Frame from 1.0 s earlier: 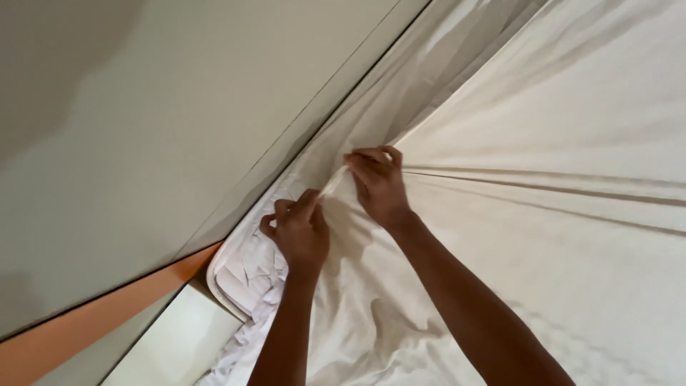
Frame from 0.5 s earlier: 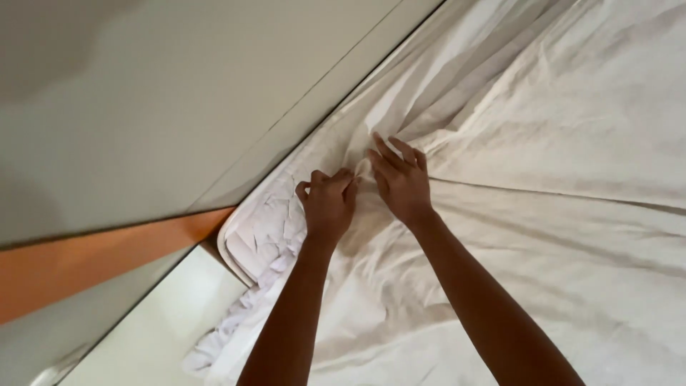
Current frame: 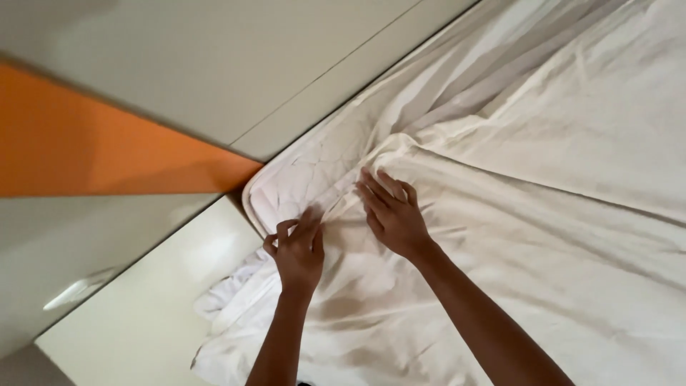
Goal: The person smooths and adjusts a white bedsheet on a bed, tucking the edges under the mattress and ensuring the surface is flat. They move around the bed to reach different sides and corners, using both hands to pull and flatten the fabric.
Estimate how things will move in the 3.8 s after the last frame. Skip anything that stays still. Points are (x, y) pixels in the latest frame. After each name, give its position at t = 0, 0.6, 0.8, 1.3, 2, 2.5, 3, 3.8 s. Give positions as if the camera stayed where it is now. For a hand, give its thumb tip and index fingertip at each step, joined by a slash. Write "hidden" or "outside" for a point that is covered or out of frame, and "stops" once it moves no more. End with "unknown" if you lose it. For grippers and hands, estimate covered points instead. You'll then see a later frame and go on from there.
white bedsheet: (514, 236) (517, 238) (518, 238) (520, 251) (501, 249) (497, 246) (527, 237) (527, 237)
left hand: (320, 231)/(319, 219) (331, 242)/(315, 219) (310, 240)/(309, 225) (306, 234)/(304, 223) (261, 288)/(258, 272) (251, 288)/(238, 274) (317, 285)/(309, 261) (353, 368)/(349, 339)
right hand: (367, 206)/(357, 186) (362, 210)/(349, 189) (357, 200)/(357, 198) (351, 197)/(348, 191) (325, 237)/(317, 233) (320, 240)/(310, 225) (429, 256)/(428, 224) (503, 350)/(504, 312)

